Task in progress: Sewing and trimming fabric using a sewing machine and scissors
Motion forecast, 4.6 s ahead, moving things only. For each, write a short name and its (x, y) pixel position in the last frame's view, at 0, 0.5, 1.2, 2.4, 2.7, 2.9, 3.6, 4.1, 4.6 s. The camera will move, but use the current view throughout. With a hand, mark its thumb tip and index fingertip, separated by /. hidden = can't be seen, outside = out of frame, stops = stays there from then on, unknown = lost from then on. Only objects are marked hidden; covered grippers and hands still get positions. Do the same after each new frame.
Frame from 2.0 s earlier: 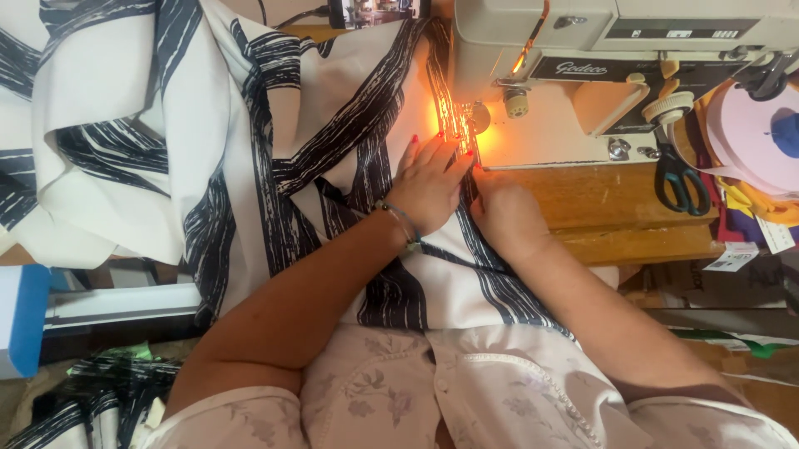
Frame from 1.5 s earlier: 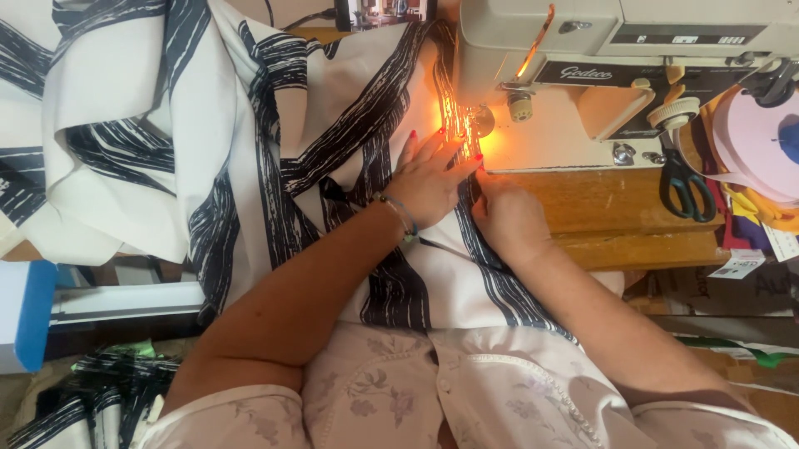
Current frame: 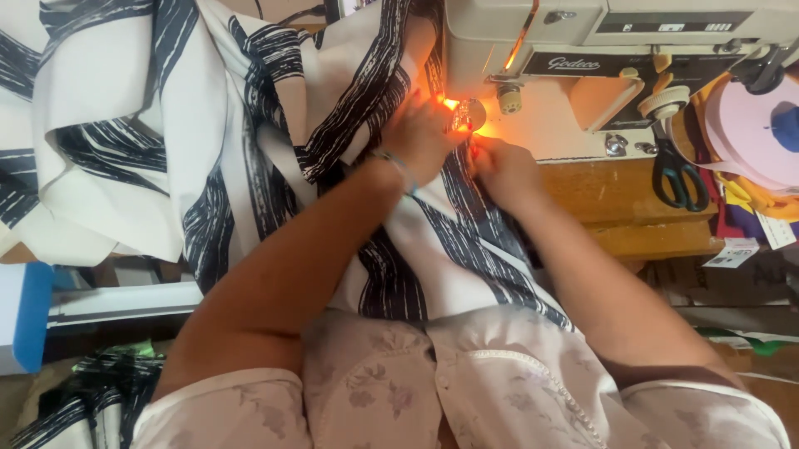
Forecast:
white fabric with black brushstroke pattern: (282, 160) (286, 162) (285, 165) (280, 160) (282, 155) (284, 154) (277, 148) (257, 163) (264, 167)
left hand: (470, 131)/(456, 116) (459, 177)/(483, 161) (475, 172)/(468, 154) (459, 171)/(471, 147) (459, 159)/(467, 139) (461, 149)/(468, 134) (465, 161)/(460, 139) (318, 86)/(326, 97) (134, 198)/(157, 196)
right hand: (477, 152)/(474, 145) (488, 165)/(491, 176) (482, 183)/(480, 170) (478, 188)/(473, 163) (476, 174)/(472, 163) (474, 166)/(474, 163) (461, 149)/(469, 149) (477, 169)/(473, 156) (479, 171)/(472, 153)

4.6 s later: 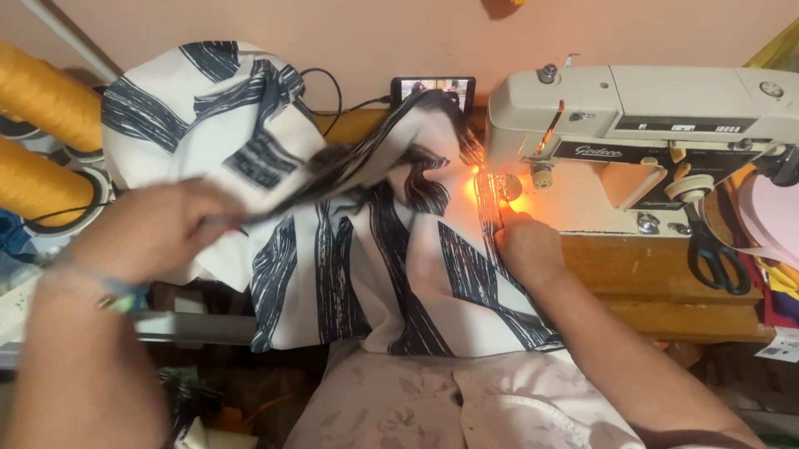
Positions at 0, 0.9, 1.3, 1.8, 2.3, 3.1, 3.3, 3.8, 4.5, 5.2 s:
white fabric with black brushstroke pattern: (327, 215) (314, 212) (316, 206) (327, 207) (329, 204) (333, 210) (325, 195) (339, 199) stops
left hand: (235, 227)/(249, 229) (412, 186)/(394, 150) (436, 191)/(429, 160) (449, 372)/(449, 285) (386, 330)/(388, 292) (382, 146)/(360, 138) (491, 197)/(489, 190) (500, 238)/(510, 212) (518, 271)/(513, 230) (506, 251)/(504, 243)
right hand: (508, 234)/(503, 218) (506, 227)/(508, 228) (504, 228)/(506, 225) (516, 278)/(517, 270) (561, 267)/(550, 255) (526, 324)/(537, 286) (535, 274)/(541, 257) (528, 231)/(524, 239) (527, 224)/(536, 238) (513, 235)/(524, 237)

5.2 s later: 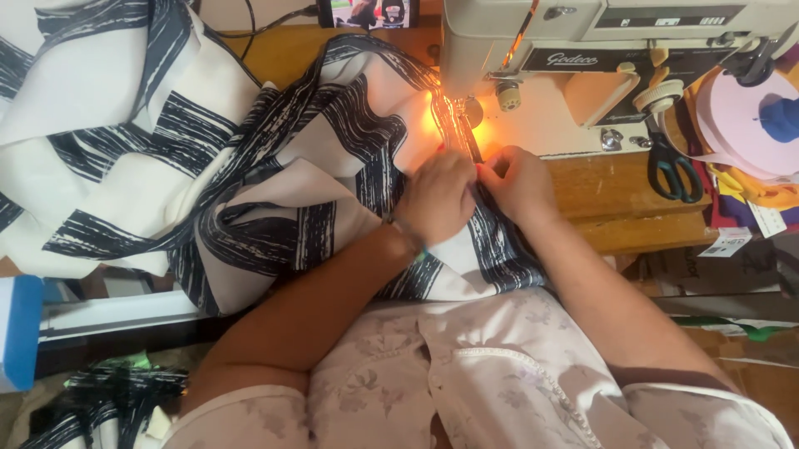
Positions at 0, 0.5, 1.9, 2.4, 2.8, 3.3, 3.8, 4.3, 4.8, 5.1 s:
left hand: (473, 189)/(471, 181) (474, 191)/(468, 145) (453, 194)/(469, 159) (452, 193)/(467, 159) (449, 183)/(464, 150) (447, 173)/(463, 141) (454, 155)/(463, 127) (466, 160)/(484, 144) (461, 196)/(474, 180) (466, 173)/(467, 149)
right hand: (477, 170)/(489, 171) (486, 174)/(490, 166) (476, 194)/(472, 175) (474, 192)/(472, 165) (474, 184)/(474, 173) (474, 172)/(469, 151) (470, 157)/(466, 138) (485, 154)/(485, 166) (474, 165)/(484, 160) (472, 178)/(483, 165)

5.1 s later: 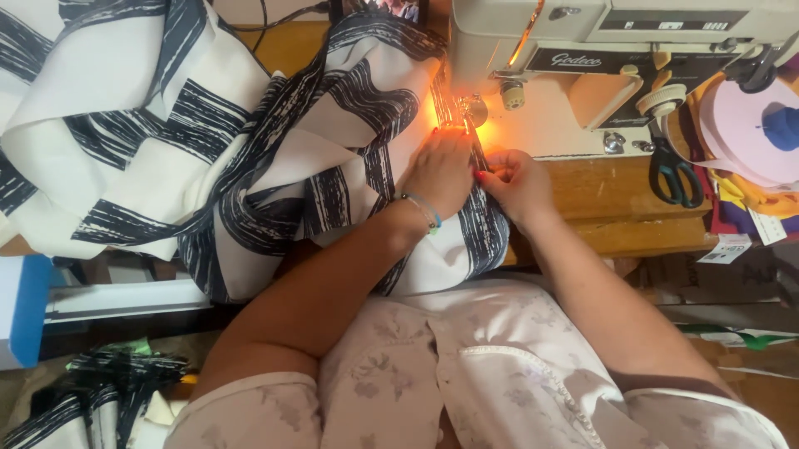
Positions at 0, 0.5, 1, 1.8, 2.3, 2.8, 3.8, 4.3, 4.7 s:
white fabric with black brushstroke pattern: (272, 142) (270, 141) (271, 140) (269, 136) (267, 135) (270, 136) (269, 137) (243, 121) (234, 121)
left hand: (469, 170)/(470, 146) (470, 178)/(469, 148) (461, 180)/(470, 150) (460, 153)/(465, 134) (459, 143)/(463, 124) (472, 163)/(473, 137) (473, 201)/(471, 145) (348, 51)/(317, 14) (278, 11)/(307, 7)
right hand: (474, 175)/(486, 163) (478, 179)/(474, 157) (476, 191)/(474, 176) (472, 172)/(471, 162) (463, 155)/(467, 145) (478, 166)/(483, 151) (468, 176)/(491, 171) (525, 200)/(525, 202) (693, 248)/(684, 242)

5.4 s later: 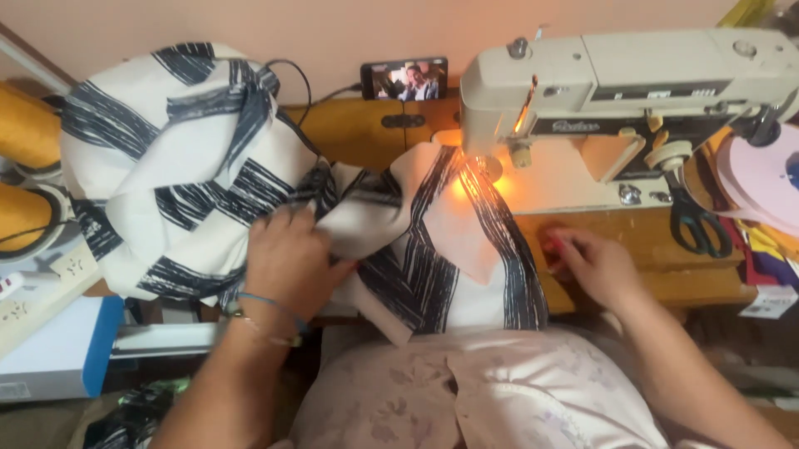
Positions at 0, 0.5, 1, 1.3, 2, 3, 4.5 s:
white fabric with black brushstroke pattern: (290, 190) (303, 202) stops
left hand: (352, 270)/(322, 245) (493, 255)/(490, 214) (509, 307)/(527, 257) (529, 307)/(542, 268) (497, 237)/(488, 211) (553, 287)/(545, 287) (509, 249)/(489, 198)
right hand: (553, 247)/(549, 238) (526, 220)/(521, 232) (510, 212)/(516, 222) (519, 207)/(526, 228) (506, 214)/(515, 215) (519, 215)/(521, 226) (511, 226)/(510, 217)

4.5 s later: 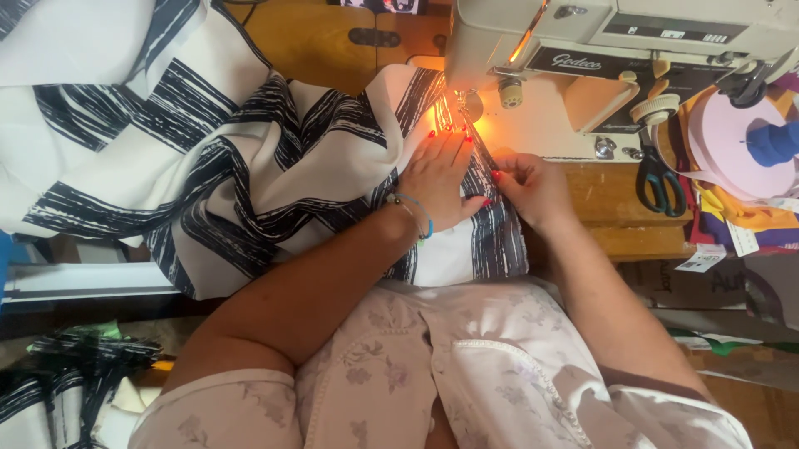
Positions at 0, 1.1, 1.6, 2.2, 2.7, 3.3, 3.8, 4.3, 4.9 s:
left hand: (485, 200)/(470, 143) (463, 208)/(469, 161) (459, 206)/(471, 154) (458, 189)/(467, 140) (457, 172)/(464, 128) (455, 157)/(458, 131) (466, 179)/(464, 139) (469, 172)/(469, 158) (472, 178)/(481, 143)
right hand: (489, 176)/(488, 165) (472, 196)/(466, 181) (472, 191)/(466, 171) (473, 177)/(468, 158) (470, 159)/(466, 148) (466, 151)/(466, 142) (475, 174)/(476, 150) (473, 195)/(472, 178) (484, 207)/(481, 187)

